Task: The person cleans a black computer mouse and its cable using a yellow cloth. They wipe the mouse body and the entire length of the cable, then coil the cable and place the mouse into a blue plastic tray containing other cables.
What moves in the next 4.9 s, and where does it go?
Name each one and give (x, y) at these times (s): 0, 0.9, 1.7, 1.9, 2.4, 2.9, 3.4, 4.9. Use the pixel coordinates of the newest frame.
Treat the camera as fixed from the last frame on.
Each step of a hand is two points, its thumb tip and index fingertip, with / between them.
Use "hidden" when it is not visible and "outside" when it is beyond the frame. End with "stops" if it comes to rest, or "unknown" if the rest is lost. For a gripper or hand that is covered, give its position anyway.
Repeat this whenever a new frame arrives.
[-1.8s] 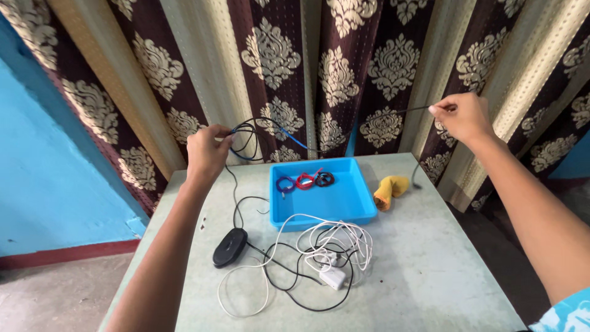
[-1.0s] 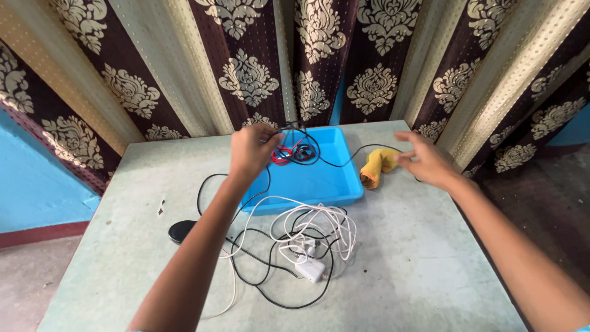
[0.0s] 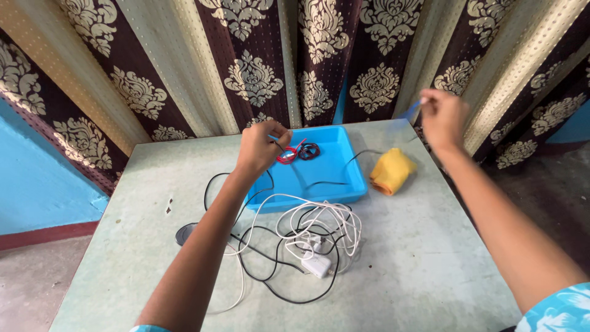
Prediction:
black wired computer mouse: (186, 234) (186, 238) (213, 219) (204, 211) (208, 187) (241, 178) (264, 155) (307, 181)
yellow cloth: (392, 172) (392, 172) (392, 172) (392, 172) (392, 172) (392, 172) (392, 172) (409, 177)
left hand: (289, 134)/(285, 133) (282, 133)/(277, 131) (230, 165)/(222, 166) (216, 162)/(209, 165) (206, 155)/(208, 161) (243, 160)/(224, 148) (255, 133)/(242, 141) (303, 158)/(299, 164)
right hand: (427, 101)/(421, 90) (293, 139)/(294, 151) (348, 107)/(352, 114) (360, 95)/(363, 102) (375, 96)/(376, 100) (392, 96)/(393, 94) (396, 161)/(389, 144) (411, 175)/(419, 154)

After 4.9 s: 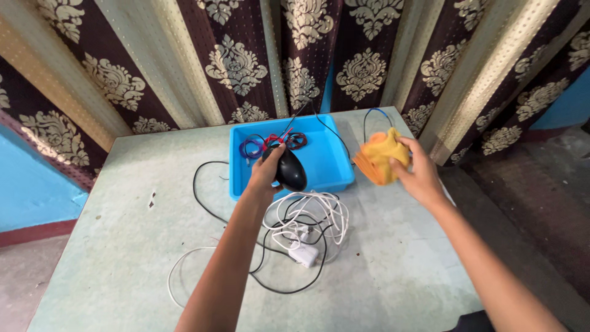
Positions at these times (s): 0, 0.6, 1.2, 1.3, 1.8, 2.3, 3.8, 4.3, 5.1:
black wired computer mouse: (288, 169) (295, 158) (302, 147) (305, 146) (328, 190) hidden (320, 158) (299, 153) (294, 139)
yellow cloth: (382, 157) (319, 175) (314, 181) (319, 175) (338, 158) (326, 165) (345, 157) (323, 176) (309, 179)
left hand: (283, 146)/(280, 152) (294, 153)/(318, 153) (283, 146)/(323, 150) (294, 148)/(327, 148) (313, 148)/(342, 148) (300, 139)/(329, 140) (304, 141)/(319, 139) (282, 140)/(307, 144) (275, 137)/(311, 143)
right hand: (391, 160)/(399, 139) (322, 183)/(316, 152) (321, 218)/(309, 188) (320, 205)/(313, 173) (337, 165)/(336, 138) (320, 192)/(317, 159) (347, 155)/(340, 141) (324, 195)/(321, 155) (322, 207)/(305, 176)

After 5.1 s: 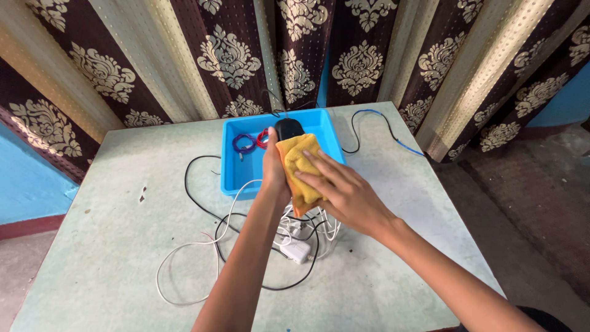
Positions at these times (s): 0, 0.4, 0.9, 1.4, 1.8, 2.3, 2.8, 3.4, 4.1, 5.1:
black wired computer mouse: (289, 132) (325, 164) (298, 148) (316, 176) (293, 168) (254, 165) (217, 161) (169, 172) (161, 178) (161, 173)
yellow cloth: (301, 170) (340, 143) (315, 156) (326, 148) (310, 159) (326, 158) (308, 144) (224, 132) (191, 160) (202, 155)
left hand: (270, 130)/(306, 135) (318, 140)/(328, 139) (288, 133)/(303, 130) (306, 130)/(327, 141) (283, 126)/(306, 134) (275, 171)/(261, 155) (226, 179)/(212, 150) (177, 190)/(164, 153) (169, 196)/(160, 155) (162, 195)/(161, 148)
right hand: (316, 200)/(299, 168) (342, 146)/(339, 129) (322, 177)/(318, 145) (344, 165)/(330, 136) (337, 182)/(308, 162) (349, 160)/(344, 133) (328, 144)/(323, 134) (244, 145)/(234, 115) (202, 172)/(178, 147) (212, 152)/(206, 147)

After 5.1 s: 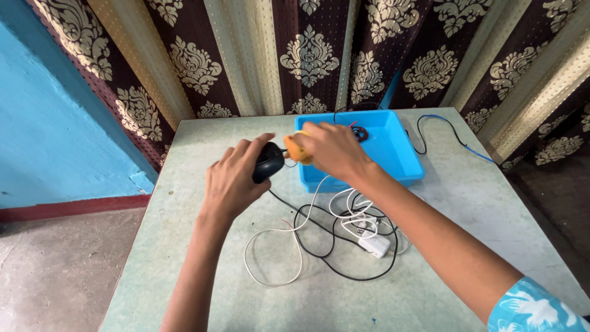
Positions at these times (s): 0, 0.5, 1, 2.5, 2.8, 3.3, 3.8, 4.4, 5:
black wired computer mouse: (267, 161) (275, 166) (264, 166) (254, 186) (261, 205) (265, 210) (267, 214) (267, 213) (251, 206)
yellow cloth: (297, 148) (299, 154) (322, 144) (290, 132) (273, 145) (283, 155) (309, 150) (312, 155) (333, 136)
left hand: (264, 182)/(272, 139) (271, 182)/(279, 145) (261, 183)/(271, 144) (243, 159)/(235, 165) (260, 159)/(252, 162) (256, 167)/(253, 167) (276, 178)/(268, 165) (265, 167)/(272, 159) (229, 161)/(231, 154)
right hand: (306, 146)/(301, 141) (312, 155)/(294, 142) (333, 146)/(318, 136) (305, 131)/(286, 120) (288, 144)/(269, 136) (296, 153)/(281, 149) (324, 152)/(306, 146) (322, 156)/(309, 147) (338, 136)/(333, 131)

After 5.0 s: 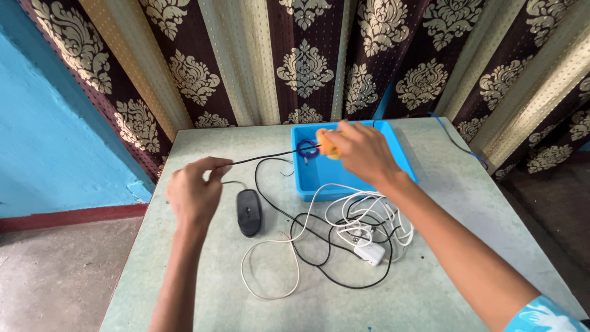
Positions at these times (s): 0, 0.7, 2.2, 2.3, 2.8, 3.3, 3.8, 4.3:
black wired computer mouse: (249, 212) (250, 232) (238, 217) (241, 218) (247, 220) (248, 219) (247, 222) (244, 223)
yellow cloth: (328, 144) (290, 161) (330, 147) (322, 152) (308, 157) (297, 162) (320, 155) (307, 158)
left hand: (227, 168)/(229, 161) (279, 170)/(280, 161) (231, 163)/(224, 153) (254, 168)/(242, 147) (265, 170)/(270, 161) (260, 172)/(268, 162) (269, 176)/(262, 154) (267, 171)/(270, 165)
right hand: (333, 144)/(328, 139) (302, 165)/(290, 157) (340, 148)/(333, 142) (330, 153)/(322, 145) (317, 159)/(306, 150) (306, 162)/(293, 153) (329, 158)/(317, 150) (316, 160)/(305, 152)

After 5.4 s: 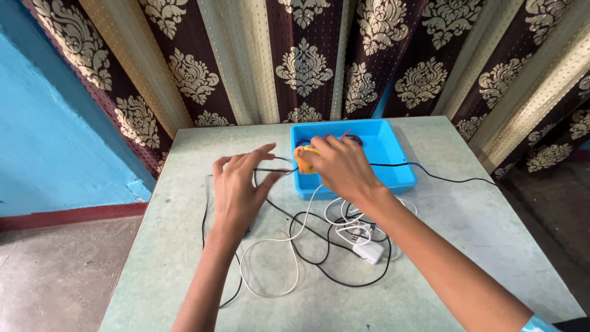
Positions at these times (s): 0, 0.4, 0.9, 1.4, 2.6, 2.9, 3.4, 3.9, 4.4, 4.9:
black wired computer mouse: (245, 231) (242, 232) (244, 230) (246, 227) (226, 223) (235, 224) (249, 226) (240, 218) hidden hidden
yellow cloth: (305, 160) (310, 151) (293, 163) (323, 162) (303, 161) (293, 164) (299, 163) (330, 158) (302, 164) (297, 164)
left hand: (280, 173)/(273, 144) (278, 174)/(274, 167) (271, 172)/(280, 160) (263, 169)/(263, 168) (286, 177)/(281, 163) (270, 170)/(270, 169) (262, 170)/(266, 170) (254, 172)/(247, 153) (277, 179)/(282, 171) (274, 181)/(288, 172)
right hand: (321, 162)/(304, 154) (327, 156)/(311, 145) (304, 167)/(292, 154) (330, 164)/(318, 154) (312, 164)/(299, 153) (305, 166)/(292, 155) (311, 165)/(297, 154) (337, 163)/(328, 152) (311, 166)/(298, 155) (306, 169)/(294, 155)

